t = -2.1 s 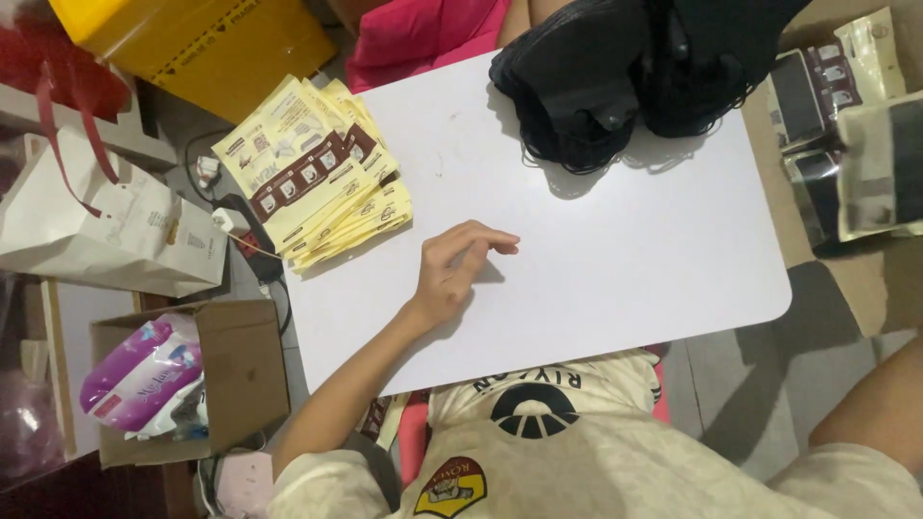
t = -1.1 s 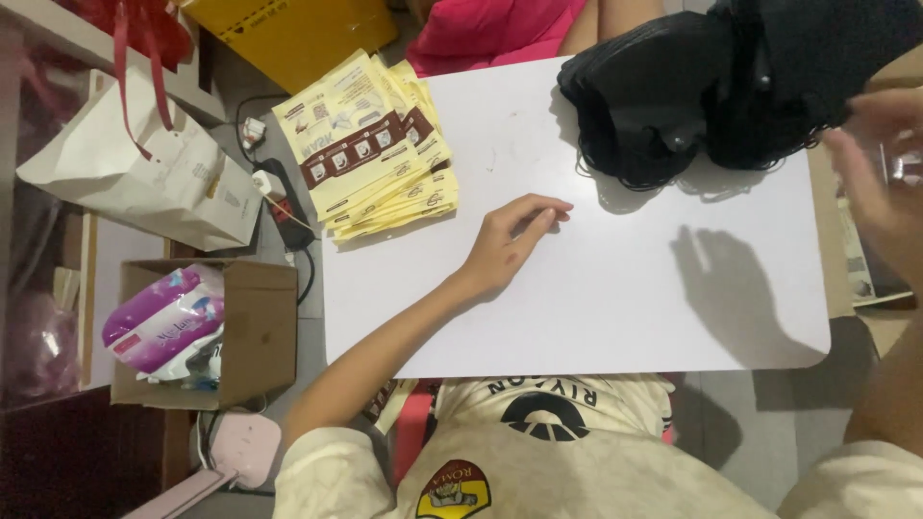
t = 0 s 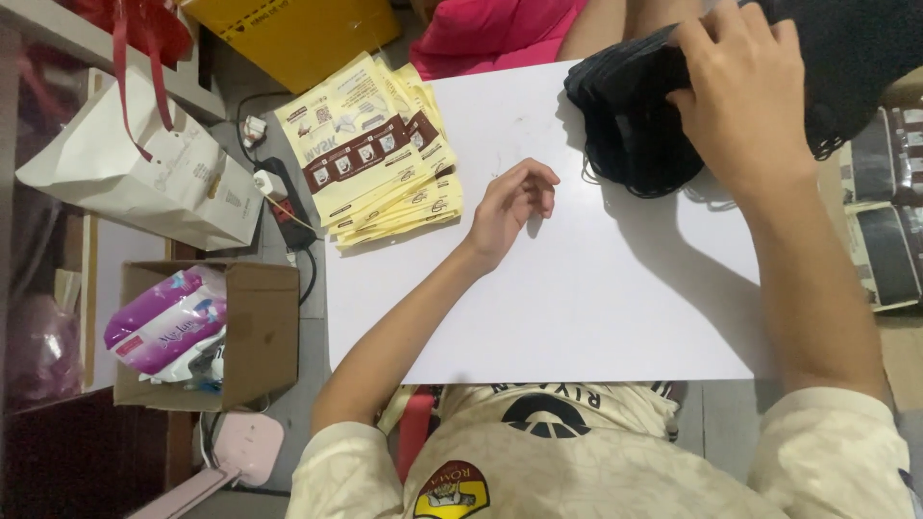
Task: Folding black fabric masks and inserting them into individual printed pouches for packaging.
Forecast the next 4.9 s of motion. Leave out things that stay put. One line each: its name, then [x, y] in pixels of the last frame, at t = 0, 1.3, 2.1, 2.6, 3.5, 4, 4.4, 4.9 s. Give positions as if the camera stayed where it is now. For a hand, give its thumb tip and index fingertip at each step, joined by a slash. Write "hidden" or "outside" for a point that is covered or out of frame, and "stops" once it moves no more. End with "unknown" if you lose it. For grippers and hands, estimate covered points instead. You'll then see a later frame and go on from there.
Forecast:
left hand: [520, 170]/[554, 182] [576, 387]/[606, 354] [560, 348]/[621, 336] [574, 357]/[623, 357] [517, 215]/[499, 244] [511, 199]/[516, 213] [544, 205]/[563, 176] [520, 186]/[549, 159]
right hand: [685, 80]/[681, 37] [688, 74]/[686, 69] [666, 55]/[670, 51] [688, 56]/[692, 45] [674, 91]/[679, 70] [684, 86]/[694, 75] [563, 211]/[569, 194] [664, 128]/[675, 95]

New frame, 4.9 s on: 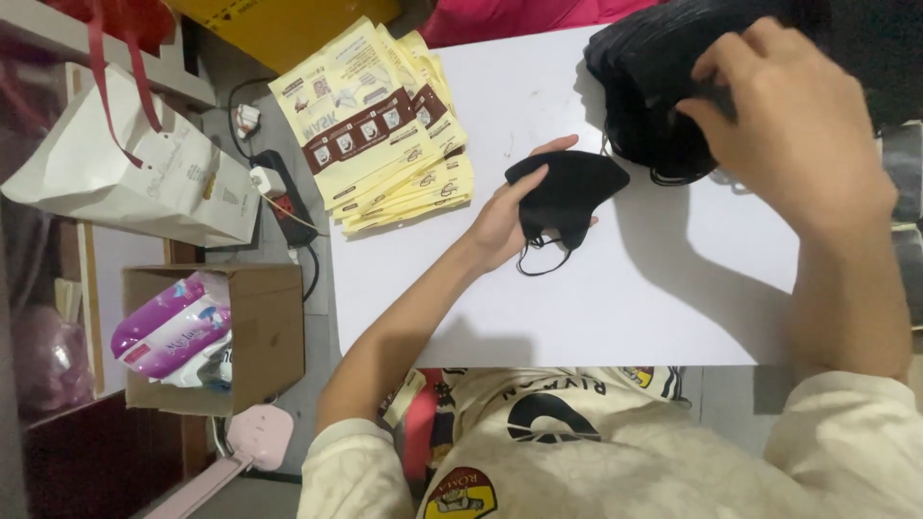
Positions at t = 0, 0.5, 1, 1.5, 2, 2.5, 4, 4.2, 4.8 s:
stack of black fabric masks: [565, 192] [561, 186] [561, 186] [560, 186] [552, 181] [555, 200] [546, 182] stops
left hand: [547, 169]/[577, 139] [541, 160]/[569, 129] [542, 158]/[570, 132] [538, 158]/[567, 132] [529, 153]/[556, 125] [527, 159]/[554, 131] [522, 155]/[550, 133] stops
right hand: [706, 103]/[720, 67] [724, 89]/[729, 39] [734, 65]/[743, 2] [765, 32]/[770, 2] outside [600, 201]/[583, 174] [720, 87]/[720, 49] [750, 66]/[764, 15] [741, 71]/outside

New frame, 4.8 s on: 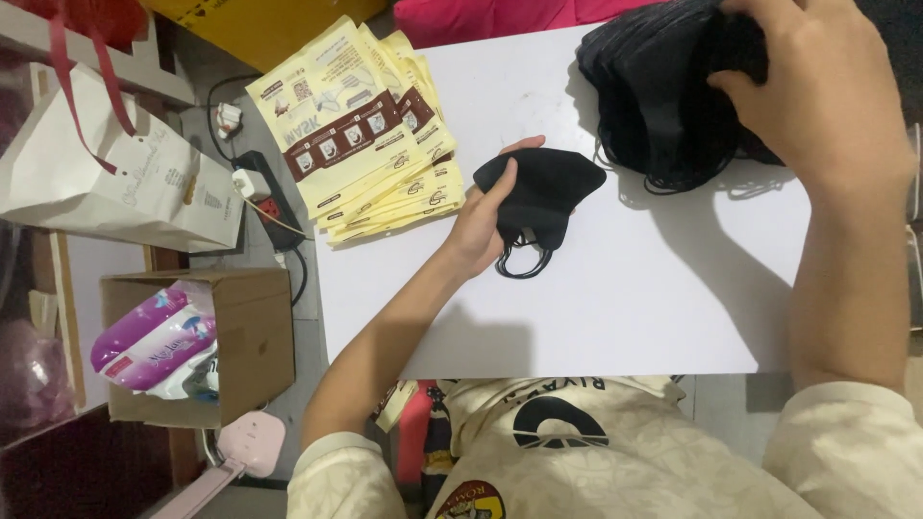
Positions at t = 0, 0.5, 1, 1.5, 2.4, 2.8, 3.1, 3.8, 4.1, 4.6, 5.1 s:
left hand: [513, 160]/[544, 143] [512, 161]/[544, 141] [515, 159]/[546, 140] [513, 158]/[543, 138] [504, 157]/[531, 130] [468, 157]/[546, 129] [508, 163]/[540, 136] [509, 159]/[543, 142] [515, 162]/[545, 143] [529, 174]/[546, 145] [529, 172]/[543, 143]
right hand: [734, 79]/[740, 8] [750, 36]/[753, 27] [727, 68]/[750, 8] [754, 39]/[769, 25] [590, 182]/[594, 176] [578, 162]/[589, 154] [576, 157]/[597, 148] [598, 184]/[592, 168] [587, 181]/[582, 229] [594, 178]/[578, 212] [636, 192]/[641, 209]

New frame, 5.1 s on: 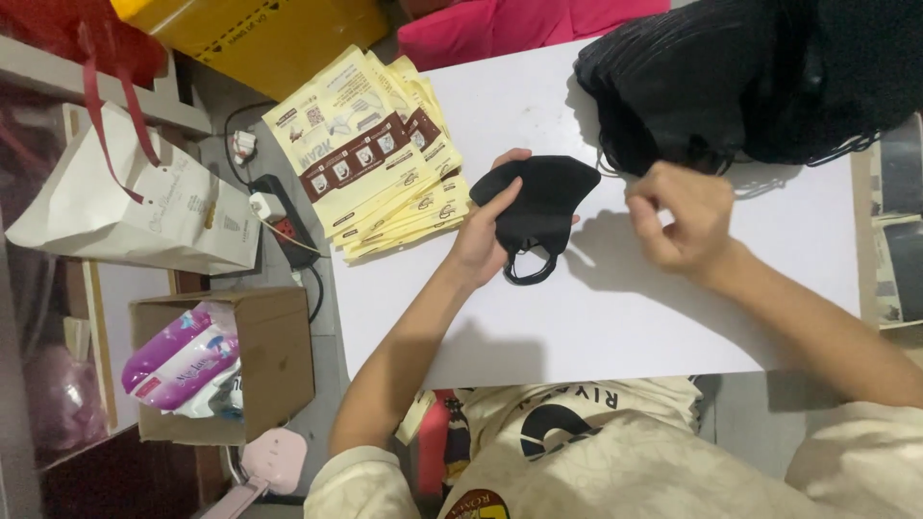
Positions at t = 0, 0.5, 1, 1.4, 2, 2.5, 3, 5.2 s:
left hand: [522, 180]/[534, 151] [519, 180]/[532, 151] [520, 182]/[533, 155] [530, 185]/[541, 157] [464, 162]/[539, 151] [529, 184]/[544, 149] [526, 188]/[544, 157] [524, 178]/[537, 146]
right hand: [628, 195]/[634, 212] [712, 84]/[722, 26] [735, 54]/[753, 39] [805, 40]/[807, 18] [557, 178]/[572, 171] [559, 170]/[582, 147] [573, 189]/[585, 145] [694, 58]/[701, 40]

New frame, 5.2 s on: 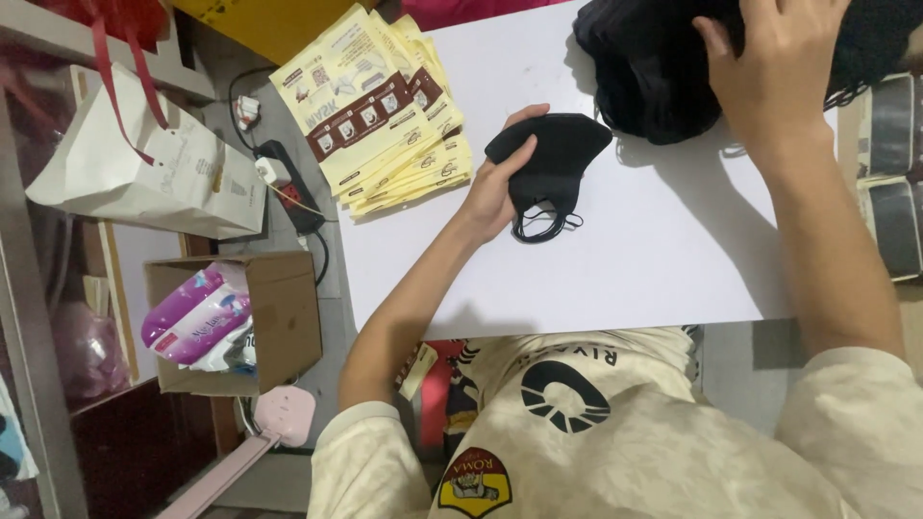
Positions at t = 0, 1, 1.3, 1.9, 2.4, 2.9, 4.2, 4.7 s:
stack of black fabric masks: [549, 157] [558, 164] [550, 169] [550, 151] [569, 156] [571, 148] [565, 161] [565, 161]
left hand: [535, 140]/[548, 107] [541, 153]/[556, 115] [499, 122]/[560, 110] [519, 128]/[535, 96] [551, 164]/[567, 141] [556, 157]/[564, 139] [563, 178]/[566, 128] [561, 172]/[566, 125]
right hand: [714, 9]/outside [596, 142]/[607, 128] [569, 138]/[580, 129] [573, 157]/[590, 122] [584, 149]/[582, 142] [572, 160]/[591, 89] [568, 184]/[578, 165] [571, 185]/[572, 163]

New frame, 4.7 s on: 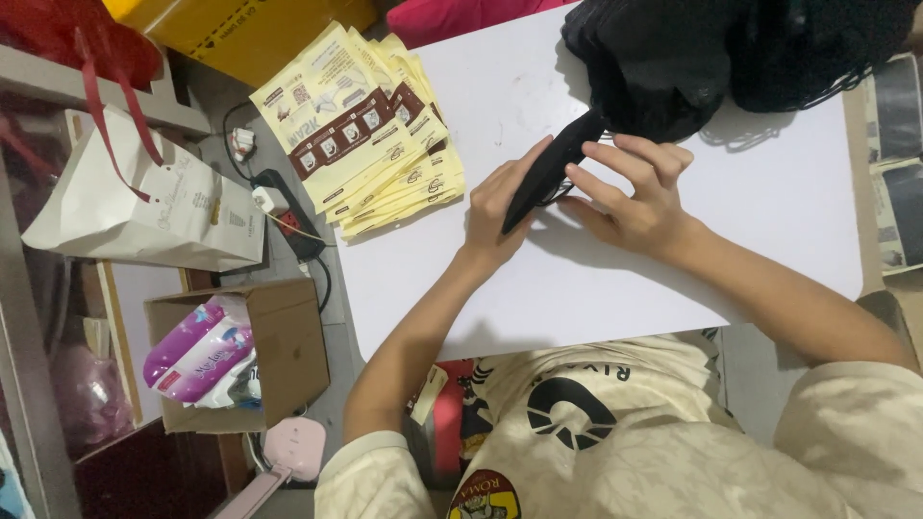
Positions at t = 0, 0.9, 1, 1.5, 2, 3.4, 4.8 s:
left hand: [547, 183]/[548, 137] [553, 185]/[550, 138] [543, 205]/[557, 150] [561, 197]/[567, 152] [525, 154]/[539, 119] [536, 146]/[559, 118] [484, 120]/[537, 110]
right hand: [560, 195]/[558, 174] [566, 192]/[555, 179] [563, 196]/[565, 170] [581, 166]/[597, 112] [586, 127]/[608, 85] outside [571, 143]/[566, 123]

